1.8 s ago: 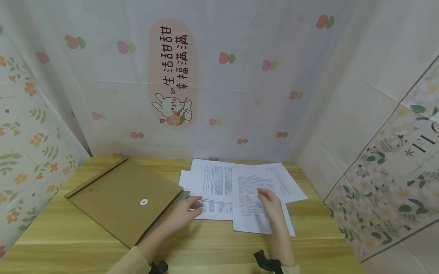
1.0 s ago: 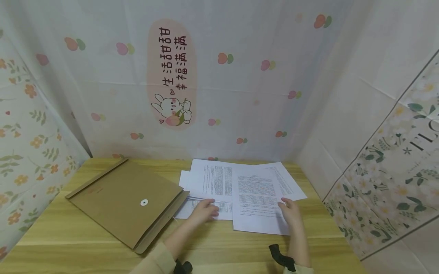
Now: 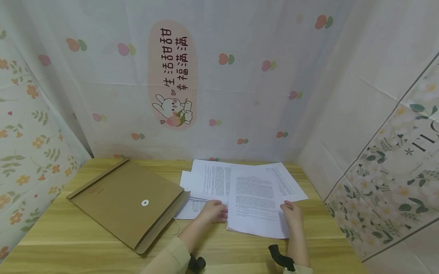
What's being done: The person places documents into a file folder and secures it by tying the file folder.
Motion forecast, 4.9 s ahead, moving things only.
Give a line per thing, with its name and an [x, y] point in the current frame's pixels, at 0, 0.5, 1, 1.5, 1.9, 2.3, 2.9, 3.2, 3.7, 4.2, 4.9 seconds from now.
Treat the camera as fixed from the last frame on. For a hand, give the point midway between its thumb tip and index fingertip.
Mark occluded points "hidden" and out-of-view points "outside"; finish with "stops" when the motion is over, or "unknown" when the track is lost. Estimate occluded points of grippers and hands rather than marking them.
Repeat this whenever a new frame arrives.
printed white document: [257, 201] [247, 197] [240, 178] [228, 166] [223, 163] [226, 176] [220, 192] [216, 198] [217, 207] [219, 208] [216, 212]
left hand: [226, 206] [229, 210] [221, 195] [217, 189] [214, 188] [191, 181] [179, 189] [175, 192] [168, 202] [162, 216] [151, 221]
right hand: [287, 204] [277, 204] [271, 199] [261, 190] [244, 194] [259, 200] [260, 204] [257, 211] [262, 218] [262, 217] [260, 221]

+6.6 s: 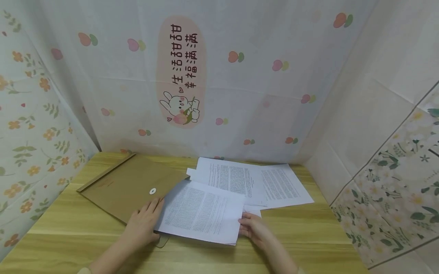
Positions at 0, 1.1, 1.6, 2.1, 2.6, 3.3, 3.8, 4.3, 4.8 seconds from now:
printed white document: [199, 211] [179, 209] [176, 207] [174, 205] [174, 201] [176, 200] hidden hidden hidden
left hand: [162, 218] [162, 219] [163, 219] [165, 221] [165, 221] [167, 222] [171, 227] [183, 203] [187, 179]
right hand: [239, 219] [205, 213] [193, 212] [182, 207] [176, 205] [180, 206] [199, 202] [223, 197] [250, 191]

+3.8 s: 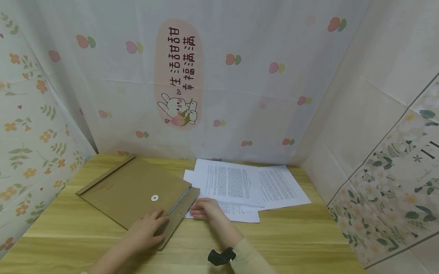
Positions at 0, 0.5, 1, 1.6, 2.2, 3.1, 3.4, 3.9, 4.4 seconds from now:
printed white document: [228, 183] [228, 183] [228, 183] [228, 183] [229, 182] [228, 181] [232, 182] [234, 182] [238, 175]
left hand: [169, 228] [181, 204] [185, 181] [193, 169] [199, 168] [197, 165] [201, 169] [205, 169] [207, 164]
right hand: [197, 204] [221, 199] [248, 192] [263, 185] [262, 183] [266, 180] [268, 182] [269, 184] [276, 178]

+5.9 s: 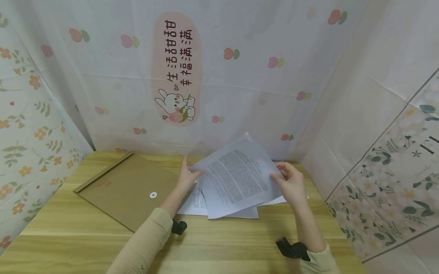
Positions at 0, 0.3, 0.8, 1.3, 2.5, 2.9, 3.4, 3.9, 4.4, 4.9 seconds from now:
printed white document: [237, 176] [239, 182] [240, 189] [233, 171] [216, 161] [231, 177] [228, 187] [228, 200] [225, 210] [225, 212]
left hand: [198, 162] [212, 165] [226, 176] [216, 164] [188, 158] [187, 166] [189, 178] [177, 192] [170, 208] [166, 208]
right hand: [274, 171] [271, 172] [271, 165] [272, 163] [254, 188] [275, 185] [266, 194] [266, 205] [264, 215] [263, 217]

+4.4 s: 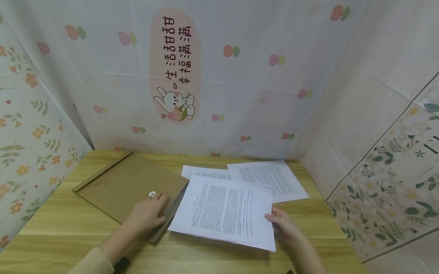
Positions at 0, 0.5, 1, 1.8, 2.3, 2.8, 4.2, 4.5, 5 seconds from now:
printed white document: [225, 210] [224, 212] [221, 216] [213, 209] [209, 206] [195, 210] [179, 206] [177, 204] [175, 198]
left hand: [169, 207] [165, 208] [168, 210] [167, 217] stops
right hand: [264, 214] [263, 217] [259, 219] [254, 212] [251, 211] [234, 212] [192, 211] [183, 210] [175, 206]

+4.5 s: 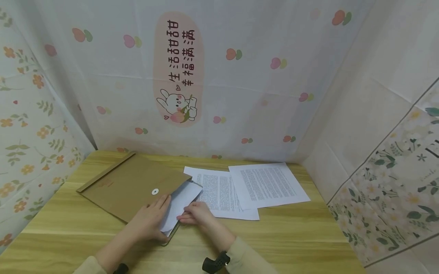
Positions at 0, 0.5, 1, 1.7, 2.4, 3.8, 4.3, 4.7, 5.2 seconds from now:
printed white document: [178, 205] [177, 199] [178, 193] [181, 194] hidden hidden hidden hidden hidden
printed white document: [268, 184] [268, 184] [268, 184] [268, 184] [268, 184] [267, 184] [263, 188] [259, 192] [257, 186]
left hand: [171, 219] [171, 219] [172, 218] [176, 216] [200, 212] [234, 186] [235, 188] [235, 198] [229, 191]
right hand: [185, 211] [176, 207] [173, 204] [184, 206] [229, 199] [304, 185] [306, 188] [300, 195] [297, 187]

